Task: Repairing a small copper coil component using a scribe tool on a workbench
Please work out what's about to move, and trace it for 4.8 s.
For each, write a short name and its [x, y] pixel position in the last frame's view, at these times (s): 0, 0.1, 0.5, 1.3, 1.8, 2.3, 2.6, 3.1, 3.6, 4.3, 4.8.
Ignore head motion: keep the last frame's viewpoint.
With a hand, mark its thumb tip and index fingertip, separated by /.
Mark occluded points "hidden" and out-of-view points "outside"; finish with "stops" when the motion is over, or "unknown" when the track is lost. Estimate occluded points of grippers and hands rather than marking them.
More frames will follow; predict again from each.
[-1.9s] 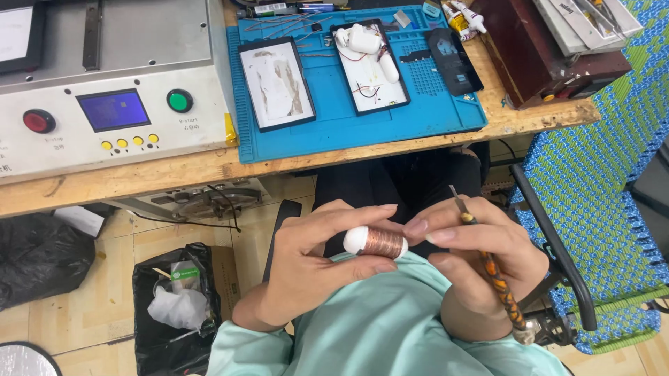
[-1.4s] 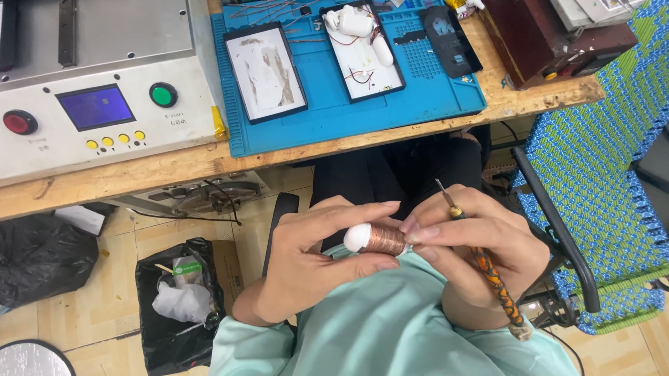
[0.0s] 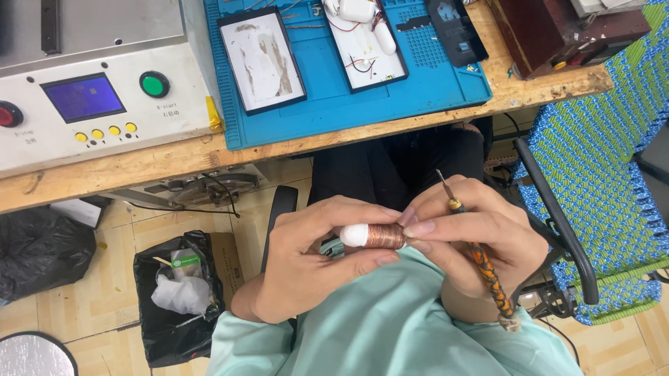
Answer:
copper coil with white ends: [374, 236] [372, 235] [366, 235] [364, 242] [360, 240] [359, 243] [358, 242] [358, 242] [357, 238] [364, 187] [383, 43]
orange patterned scribe tool: [478, 254] [475, 254] [466, 255] [461, 258] [457, 257] [455, 260] [454, 261] [453, 260] [449, 261] [451, 205] [479, 43]
left hand: [395, 260]/[387, 218] [394, 253]/[387, 217] [389, 252]/[381, 222] [387, 255]/[379, 227] [386, 252]/[375, 227] [386, 256]/[375, 229] [381, 254]/[374, 231] [383, 254]/[375, 230] [381, 250]/[374, 229] [388, 197]/[377, 179] [391, 57]/[383, 51]
right hand: [411, 239]/[416, 228] [410, 240]/[414, 229] [403, 239]/[404, 235] [400, 252]/[402, 243] [396, 251]/[398, 242] [395, 254]/[396, 245] [396, 254]/[395, 247] [395, 250]/[395, 247] [394, 249]/[395, 247] [402, 192]/[392, 188] [430, 28]/[413, 19]

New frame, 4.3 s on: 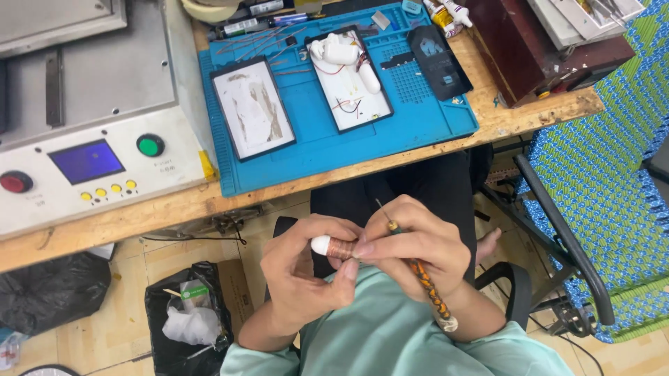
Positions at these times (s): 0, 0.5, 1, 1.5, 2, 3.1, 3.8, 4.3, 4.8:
copper coil with white ends: [334, 249] [351, 104] outside [345, 9] [345, 9] outside [361, 9] [361, 15] [363, 17]
orange patterned scribe tool: [416, 266] [439, 102] outside [411, 20] [409, 21] outside outside [439, 6] [439, 9]
left hand: [358, 258]/[349, 237] [361, 114]/[355, 107] outside [351, 18]/[345, 16] [352, 17]/[345, 13] [364, 2]/outside [368, 26]/[352, 6] [369, 27]/[353, 5] [376, 30]/[358, 0]
right hand: [370, 254]/[361, 250] [392, 91]/[376, 83] outside [358, 16]/outside [357, 16]/outside outside [385, 4]/outside [389, 12]/[372, 7] [386, 23]/[371, 8]

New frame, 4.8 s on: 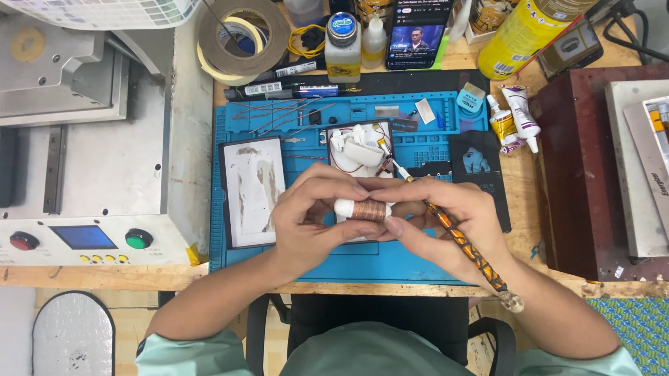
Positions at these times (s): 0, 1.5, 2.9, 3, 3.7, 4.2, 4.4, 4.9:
copper coil with white ends: [363, 210] [364, 212] [365, 179] [367, 182] [379, 167] [360, 184] [359, 197] [360, 227]
orange patterned scribe tool: [456, 235] [461, 232] [538, 264] [540, 264] [579, 244] [519, 215] [520, 233] [511, 263]
left hand: [375, 228]/[359, 195] [377, 227]/[361, 198] [380, 191]/[375, 165] [382, 195]/[376, 169] [396, 181]/[393, 149] [373, 201]/[370, 172] [374, 216]/[371, 186] [379, 244]/[369, 212]
right hand: [388, 223]/[377, 198] [390, 225]/[378, 200] [505, 228]/[499, 233] [506, 226]/[497, 233] [512, 207]/[511, 202] [461, 194]/[450, 177] [452, 227]/[443, 207] [439, 260]/[435, 245]

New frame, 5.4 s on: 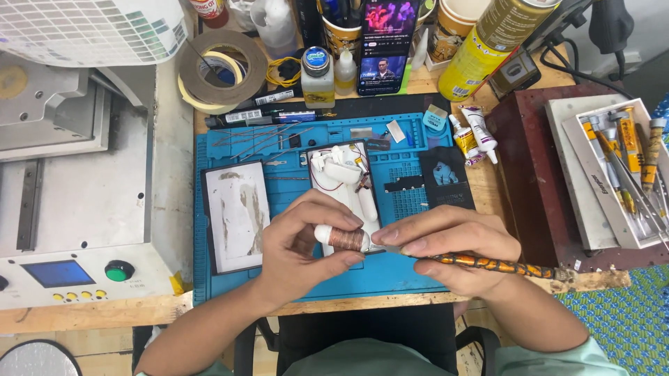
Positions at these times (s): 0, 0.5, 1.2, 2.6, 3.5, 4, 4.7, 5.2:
orange patterned scribe tool: [476, 261] [472, 266] [467, 282] [443, 244] [418, 241] [415, 242] stops
left hand: [361, 254]/[350, 224] [364, 256]/[350, 225] [364, 269]/[350, 234] [359, 251]/[351, 221] [362, 254]/[353, 228] [361, 251]/[354, 231] stops
right hand: [415, 266]/[410, 255] [414, 271]/[409, 247] [414, 284]/[407, 262] [405, 242]/[387, 214] [368, 248]/[373, 225] [364, 248]/[370, 227] stops

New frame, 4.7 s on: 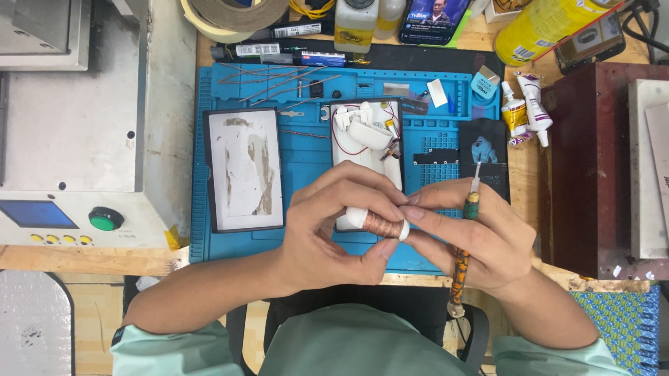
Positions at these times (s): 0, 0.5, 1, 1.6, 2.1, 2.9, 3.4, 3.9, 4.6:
orange patterned scribe tool: [466, 236] [463, 236] [462, 236] [467, 237] [471, 236] [474, 259] [470, 255] [465, 254] [458, 253]
right hand: [401, 232]/[413, 209] [398, 230]/[410, 208] [402, 228]/[410, 208] [403, 230]/[414, 209] [405, 229]/[418, 207] [418, 243]/[419, 229] [408, 236]/[413, 226] [406, 237]/[417, 215] [402, 241]/[410, 219]

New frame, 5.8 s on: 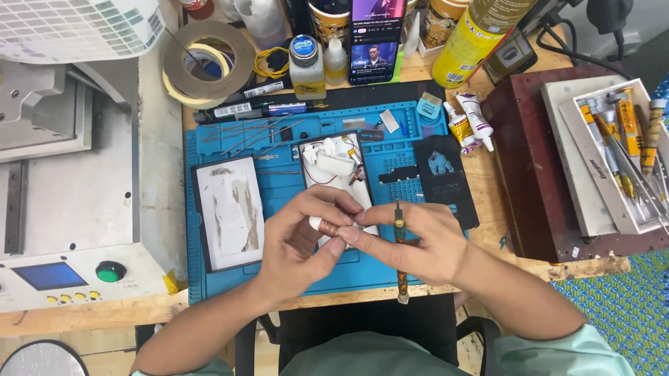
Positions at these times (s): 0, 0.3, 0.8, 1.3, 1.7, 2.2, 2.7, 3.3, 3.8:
copper coil with white ends: [329, 229] [330, 228] [336, 234] [337, 236] [332, 208] [337, 199] [340, 198] [338, 201] [333, 214]
orange patterned scribe tool: [400, 251] [402, 250] [414, 249] [413, 258] [408, 234] [498, 277] [512, 271] [507, 251] [516, 252]
left hand: [347, 237]/[345, 221] [348, 238]/[346, 221] [355, 244]/[350, 225] [353, 249]/[352, 230] [347, 213]/[344, 199] [349, 200]/[348, 189] [355, 198]/[352, 187] [354, 204]/[347, 192] [350, 222]/[344, 207]
right hand: [361, 243]/[362, 222] [373, 238]/[363, 225] [369, 237]/[357, 238] [377, 239]/[358, 242] [360, 233]/[354, 207] [476, 229]/[482, 221] [475, 240]/[479, 236] [471, 227]/[469, 224] [481, 222]/[470, 216]

